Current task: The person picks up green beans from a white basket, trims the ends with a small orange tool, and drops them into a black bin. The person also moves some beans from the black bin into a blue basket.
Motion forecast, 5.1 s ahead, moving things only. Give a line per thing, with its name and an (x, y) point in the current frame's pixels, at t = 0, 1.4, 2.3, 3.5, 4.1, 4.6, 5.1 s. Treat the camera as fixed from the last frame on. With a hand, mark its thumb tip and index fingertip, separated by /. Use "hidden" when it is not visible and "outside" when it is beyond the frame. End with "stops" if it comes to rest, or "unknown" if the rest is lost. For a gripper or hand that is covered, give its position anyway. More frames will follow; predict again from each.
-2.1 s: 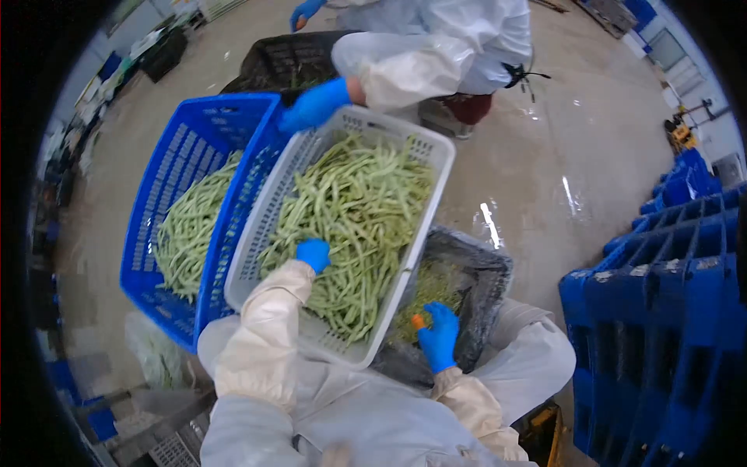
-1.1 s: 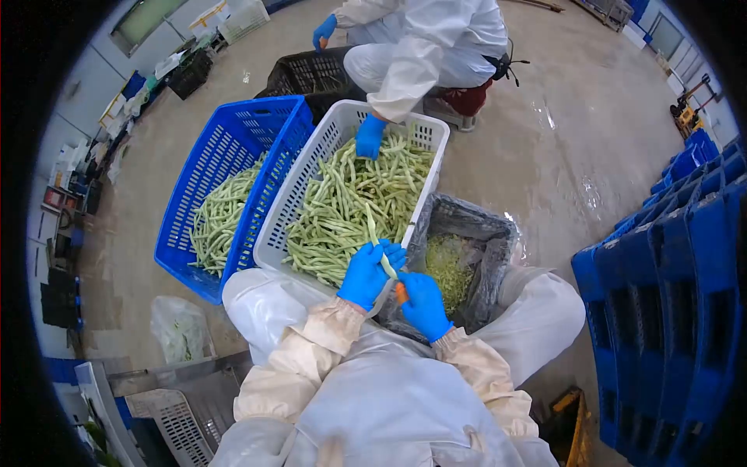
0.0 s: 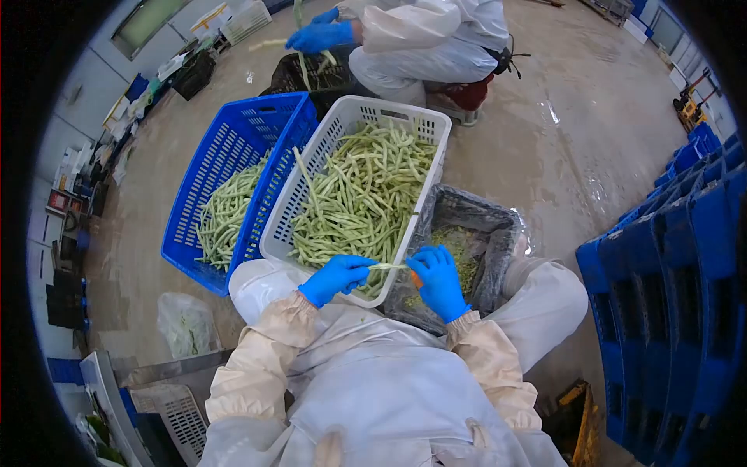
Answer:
small orange trimming tool: (416, 278) (419, 268) (422, 272) (431, 269) (422, 272) (419, 278) (408, 282)
green bean: hidden hidden (384, 255) (397, 269) (358, 219) (366, 226) (362, 227)
left hand: (368, 274)/(377, 267) (343, 209)/(336, 210) (378, 261)/(381, 249) (401, 260)/(407, 250) (327, 200)/(334, 183) (339, 202)/(347, 185) (351, 205)/(353, 192)
right hand: (419, 277)/(410, 262) (418, 265)/(421, 261) (417, 268)/(410, 263) (427, 264)/(416, 263) (419, 267)/(410, 258) (414, 273)/(399, 273) (403, 279)/(392, 275)

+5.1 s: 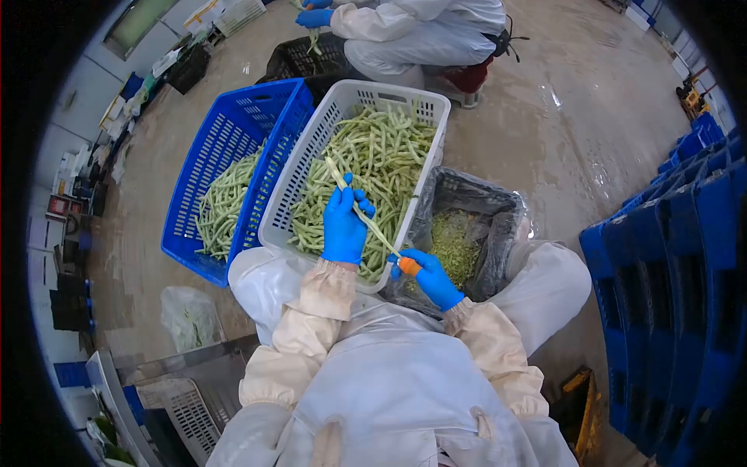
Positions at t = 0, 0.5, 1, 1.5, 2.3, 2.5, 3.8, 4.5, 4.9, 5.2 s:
small orange trimming tool: (409, 266) (408, 265) (406, 265) (381, 296) (389, 275) (380, 290) (421, 250) (407, 262) (389, 281) (455, 236)
green bean: (360, 210) (357, 213) (358, 215) (378, 234) (365, 214) (407, 223) hidden hidden hidden hidden
green bean: hidden hidden hidden hidden hidden hidden (335, 231) (382, 224) (382, 239) (384, 231)
left hand: (348, 189)/(351, 175) (343, 190)/(345, 178) (344, 191)/(346, 177) (385, 213)/(394, 210) (358, 194)/(363, 182) (408, 225)/(413, 213) (339, 229)/(341, 229) (382, 229)/(390, 222) (385, 221)/(391, 224) (380, 233)/(386, 241)
right hand: (403, 263)/(392, 260) (403, 261)/(394, 253) (402, 261)/(397, 257) (381, 296)/(374, 285) (384, 273)/(378, 272) (379, 286)/(377, 279) (417, 249)/(424, 248) (402, 258)/(397, 255) (394, 277)/(393, 268) (452, 236)/(453, 235)

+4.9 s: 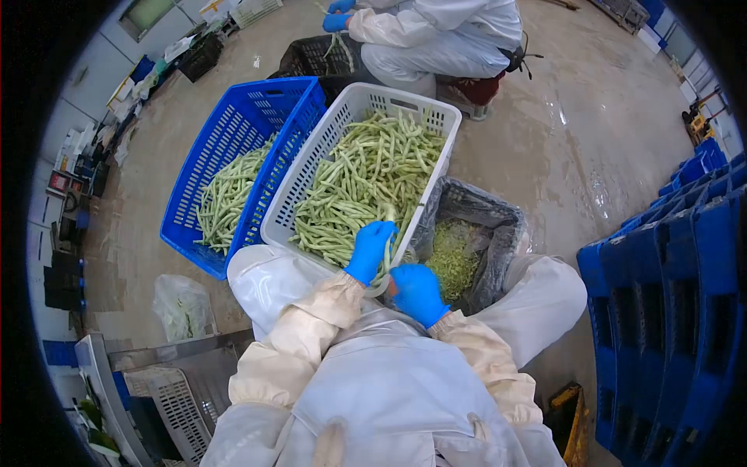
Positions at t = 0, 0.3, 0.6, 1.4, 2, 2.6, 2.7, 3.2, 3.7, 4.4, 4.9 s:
small orange trimming tool: (391, 286) (459, 247) (435, 255) (426, 259) (404, 272) (438, 262) (433, 265) (427, 260) (426, 260) (434, 261) (426, 263)
green bean: (388, 244) (390, 237) (364, 241) (385, 244) (357, 249) hidden hidden hidden hidden hidden hidden
green bean: hidden hidden hidden hidden hidden hidden hidden hidden (378, 234) (398, 254) (375, 213)
left hand: (392, 227)/(397, 230) (386, 238)/(391, 247) (358, 241)/(371, 245) (382, 250)/(388, 253) (354, 235)/(363, 238) (308, 203)/(306, 201) (329, 223)/(328, 224) (323, 220)/(324, 221) (359, 243)/(360, 232) (394, 260)/(394, 251) (377, 216)/(380, 206)
right hand: (397, 283)/(396, 274) (456, 246)/(456, 246) (437, 247)/(440, 235) (426, 251)/(417, 254) (400, 267)/(395, 270) (447, 258)/(450, 257) (439, 265)/(442, 264) (426, 258)/(429, 256) (423, 255)/(413, 251) stops

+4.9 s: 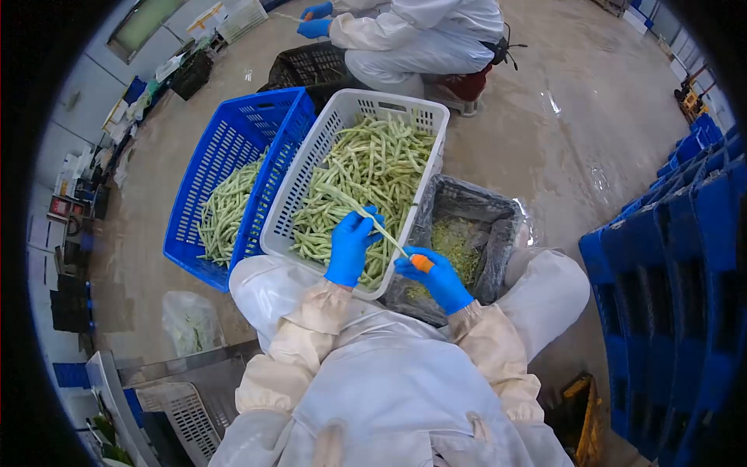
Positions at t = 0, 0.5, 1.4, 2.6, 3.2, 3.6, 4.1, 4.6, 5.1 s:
small orange trimming tool: (420, 263) (416, 266) (442, 253) (389, 272) (400, 272) (387, 289) (500, 238) (417, 263) (415, 259)
green bean: hidden hidden hidden (356, 227) (374, 233) (372, 235) (366, 242) (378, 254) (387, 262)
left hand: (368, 219)/(371, 209) (376, 223)/(379, 214) (294, 210)/(292, 208) (352, 238)/(360, 233) (376, 249)/(382, 242) (376, 226)/(380, 228) (355, 250)/(360, 249) (364, 256)/(370, 259) (374, 254)/(382, 254)
right hand: (421, 255)/(411, 252) (411, 263)/(405, 264) (439, 250)/(442, 246) (386, 268)/(383, 256) (397, 269)/(396, 260) (390, 287)/(386, 278) (491, 240)/(490, 237) (421, 261)/(413, 245) (414, 251)/(409, 252)

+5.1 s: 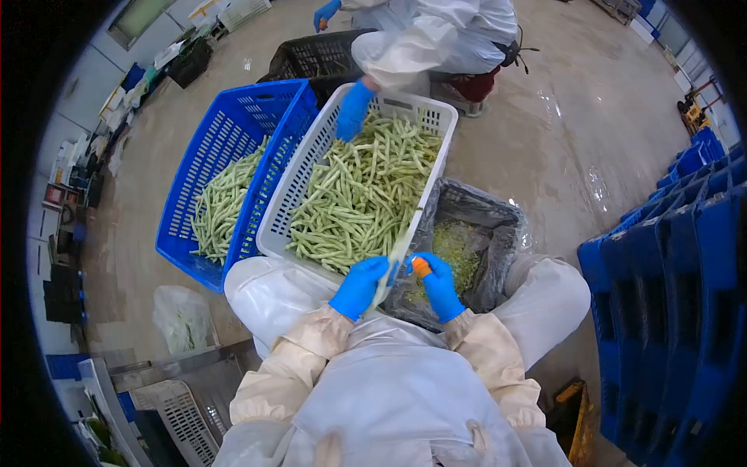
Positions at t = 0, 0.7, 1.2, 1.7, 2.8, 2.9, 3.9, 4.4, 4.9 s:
small orange trimming tool: (420, 267) (426, 265) (419, 265) (413, 263) (413, 275) (413, 276) (429, 266) (441, 258) (444, 257)
green bean: hidden hidden hidden (338, 215) (382, 225) (382, 225) (393, 247) (402, 265) (206, 186)
left hand: (378, 261)/(385, 260) (309, 230)/(312, 230) (324, 243)/(325, 243) (322, 226)/(328, 224) (391, 237)/(393, 231) (388, 232)/(391, 229) (385, 256)/(395, 247) (399, 265)/(404, 267) (208, 194)/(214, 190)
right hand: (420, 260)/(414, 259) (429, 264)/(431, 259) (418, 262)/(420, 257) (411, 261)/(410, 251) (410, 273)/(410, 266) (411, 272)/(412, 266) (427, 263)/(425, 253) (436, 253)/(431, 250) (439, 257)/(437, 258)

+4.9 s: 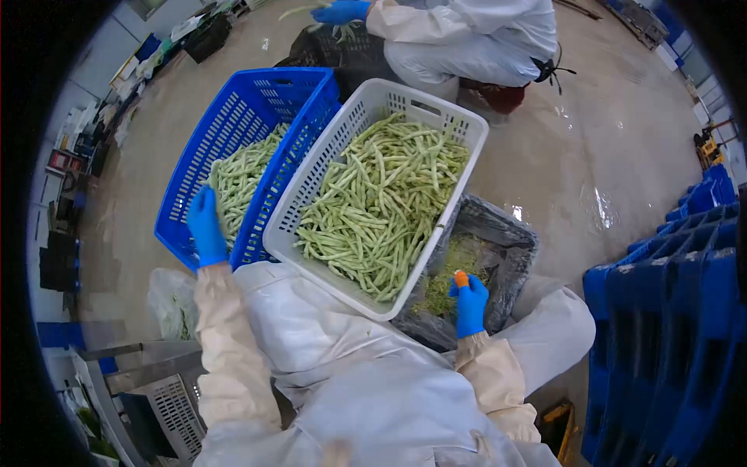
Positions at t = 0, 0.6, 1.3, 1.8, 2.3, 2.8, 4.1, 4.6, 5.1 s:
small orange trimming tool: (461, 279) (449, 277) (441, 281) (455, 287) (450, 287) (443, 291) (443, 280) (440, 277) (444, 294)
green bean: hidden hidden (391, 252) (401, 267) (398, 217) (410, 228) hidden hidden hidden
green bean: hidden hidden hidden hidden hidden hidden hidden (374, 247) (400, 280)
left hand: (215, 190)/(222, 185) (356, 235)/(356, 235) (361, 259)/(363, 246) (381, 275)/(381, 263) (401, 229)/(412, 215) (411, 235)/(418, 221) (333, 190)/(333, 191) (350, 248)/(355, 238) (385, 286)/(390, 279)
right hand: (456, 278)/(453, 279) (448, 273)/(448, 269) (440, 275)/(440, 258) (450, 283)/(440, 280) (443, 287)/(439, 283) (439, 286)/(431, 282) (440, 279)/(447, 269) (440, 271)/(442, 253) (441, 288)/(437, 280)

